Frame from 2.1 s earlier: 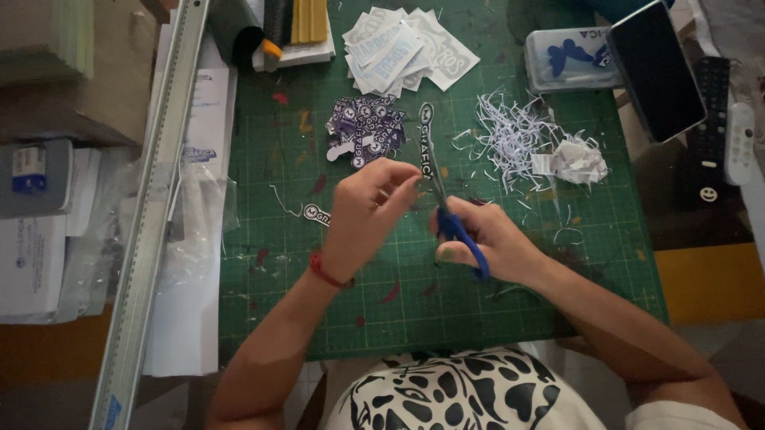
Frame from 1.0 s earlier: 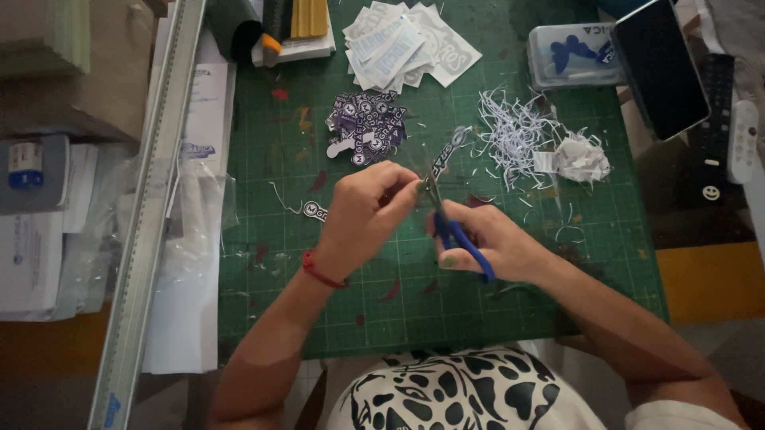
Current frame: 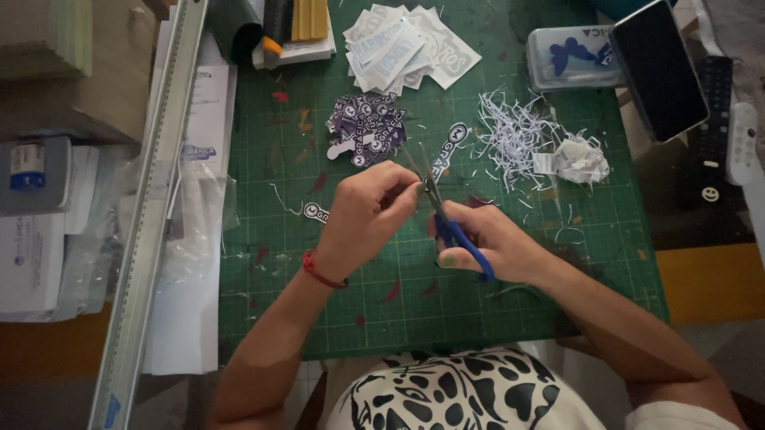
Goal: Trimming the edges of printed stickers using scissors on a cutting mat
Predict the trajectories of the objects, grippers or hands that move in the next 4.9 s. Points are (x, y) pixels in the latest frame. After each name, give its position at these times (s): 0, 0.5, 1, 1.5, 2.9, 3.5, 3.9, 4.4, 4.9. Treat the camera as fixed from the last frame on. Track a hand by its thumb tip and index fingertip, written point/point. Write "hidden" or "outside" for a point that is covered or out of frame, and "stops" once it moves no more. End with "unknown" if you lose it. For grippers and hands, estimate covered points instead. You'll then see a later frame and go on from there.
purple GRÁFICA sticker: (447, 154) (417, 162) (413, 160) (420, 155) (419, 166) (420, 167) (420, 169) (422, 173) (424, 175)
left hand: (418, 185)/(422, 193) (431, 193)/(438, 200) (425, 185)/(424, 186) (419, 180)/(421, 182) (423, 188)/(428, 190) (423, 188)/(431, 191) (421, 191)/(427, 194) (423, 194)/(427, 201) (423, 197)/(428, 204)

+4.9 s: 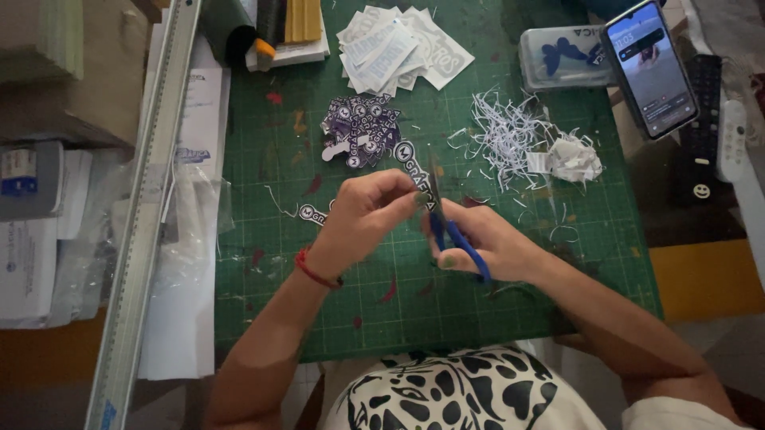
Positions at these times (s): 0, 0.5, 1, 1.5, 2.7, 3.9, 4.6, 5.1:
purple GRÁFICA sticker: (417, 177) (418, 179) (421, 180) (416, 189) (424, 194) (420, 181) (408, 174) (406, 175)
left hand: (417, 198)/(421, 205) (418, 201)/(422, 208) (418, 204)/(423, 204) (408, 180)/(411, 184) (418, 197)/(424, 194) (410, 182)/(413, 181) (399, 173)/(405, 175) (395, 170)/(400, 173)
right hand: (431, 262)/(428, 247) (431, 260)/(430, 245) (431, 264)/(435, 246) (432, 268)/(435, 249) (448, 263)/(432, 244) (443, 253)/(444, 239) (439, 256)/(446, 245) (435, 258)/(445, 246)

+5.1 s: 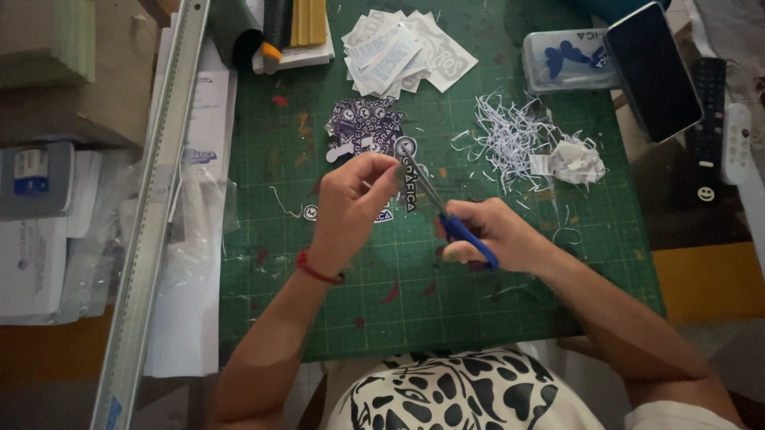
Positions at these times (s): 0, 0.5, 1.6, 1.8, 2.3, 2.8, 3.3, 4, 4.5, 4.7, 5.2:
purple GRÁFICA sticker: (409, 176) (407, 174) (432, 193) (431, 193) (430, 193) (432, 197) (425, 200) (429, 207) (454, 203) stops
left hand: (399, 171)/(404, 174) (397, 169)/(402, 173) (421, 190)/(427, 192) (419, 189)/(425, 192) (416, 189)/(424, 192) (421, 191)/(427, 193) (415, 196)/(419, 203) (417, 183)/(420, 191) (427, 193)/(433, 197) stops
right hand: (437, 258)/(448, 247) (441, 259)/(446, 249) (441, 263)/(426, 243) (441, 265)/(428, 245) (439, 259)/(434, 241) (441, 260)/(434, 242) (442, 259)/(438, 248) (438, 263)/(442, 244) (446, 262)/(424, 232) (433, 262)/(435, 245) (441, 262)/(433, 244)

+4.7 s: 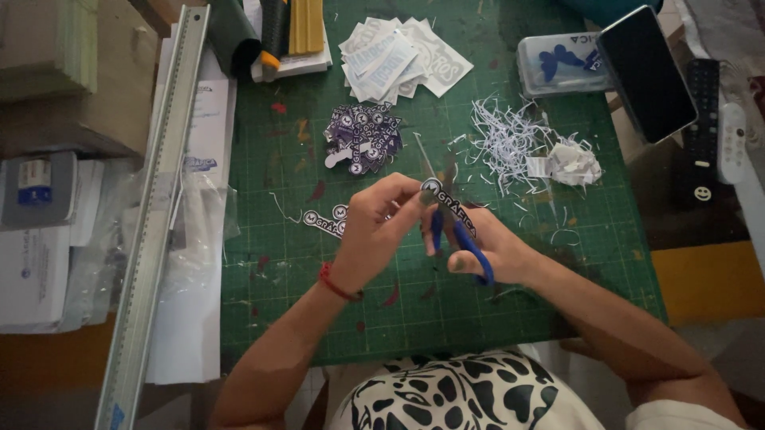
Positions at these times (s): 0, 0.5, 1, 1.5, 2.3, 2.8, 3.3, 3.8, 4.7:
blue-handled scissors: (445, 219) (444, 218) (445, 220) (440, 224) (445, 222) (478, 207) (487, 192) (435, 219) (438, 216)
purple GRÁFICA sticker: (451, 207) (449, 207) (438, 216) (425, 223) (419, 215) (444, 254) (450, 202) (394, 194) (398, 197)
left hand: (422, 196)/(430, 200) (419, 194)/(427, 197) (410, 198)/(416, 205) (407, 206)/(408, 215) (400, 197)/(403, 205) (440, 231)/(437, 237) (431, 208)/(443, 200) (414, 187)/(418, 196) (416, 190)/(419, 197)
right hand: (430, 266)/(432, 249) (439, 266)/(430, 248) (443, 265)/(434, 246) (442, 273)/(446, 258) (443, 266)/(447, 251) (445, 233)/(450, 211) (448, 211)/(458, 191) (424, 262)/(422, 239) (429, 260)/(422, 239)

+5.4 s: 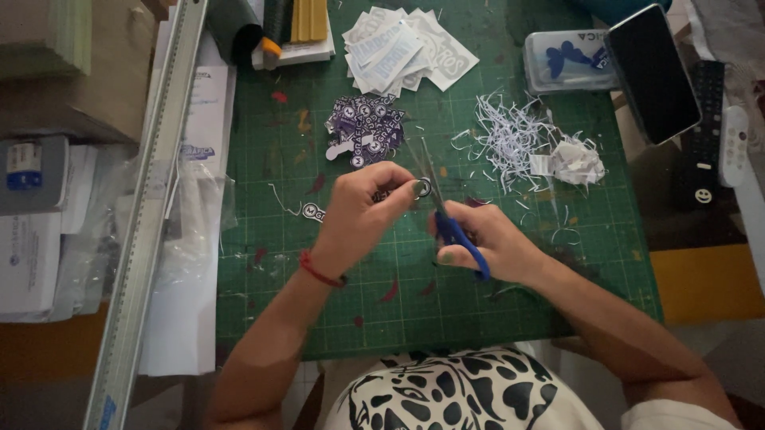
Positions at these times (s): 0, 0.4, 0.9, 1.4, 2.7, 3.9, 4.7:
blue-handled scissors: (441, 214) (444, 217) (448, 208) (441, 215) (442, 221) (475, 180) (547, 136)
purple GRÁFICA sticker: (394, 192) (390, 191) (399, 175) (394, 179) (392, 187) hidden hidden
left hand: (416, 183)/(419, 194) (411, 187)/(414, 192) (418, 189)/(424, 186) (414, 177)/(417, 186) (406, 193)/(401, 207) (364, 134)/(346, 83) (360, 211)/(346, 195)
right hand: (431, 257)/(432, 245) (439, 256)/(443, 247) (437, 252)/(442, 239) (433, 258)/(433, 243) (443, 265)/(442, 253) (471, 198)/(435, 177) (536, 148)/(504, 120)

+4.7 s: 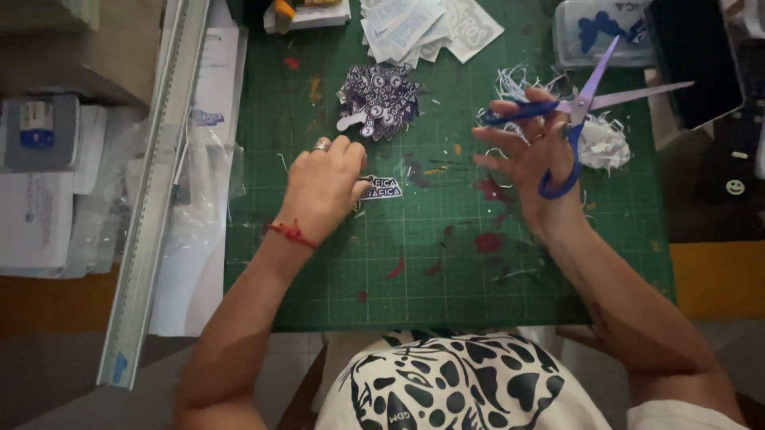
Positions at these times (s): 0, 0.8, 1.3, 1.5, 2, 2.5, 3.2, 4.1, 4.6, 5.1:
blue-handled scissors: (571, 113) (508, 146) (466, 185) (460, 193) (457, 184) (454, 190) stops
purple GRÁFICA sticker: (375, 183) (426, 135) (426, 133) (427, 129) (444, 140) (450, 130) (447, 134) (451, 145) stops
left hand: (369, 188)/(355, 170) (421, 151)/(419, 159) (418, 145)/(418, 164) (420, 139)/(416, 156) (435, 164)/(431, 166) (432, 152)/(432, 164) (432, 153)/(431, 173) (434, 163)/(432, 182) stops
right hand: (559, 127)/(526, 95) (497, 152)/(476, 143) (451, 218)/(447, 210) (445, 232)/(447, 224) (440, 223)/(450, 211) (440, 235)/(435, 211) (440, 240)/(437, 217) (444, 245)/(435, 219) (446, 247)/(433, 215) (442, 241)/(433, 218)

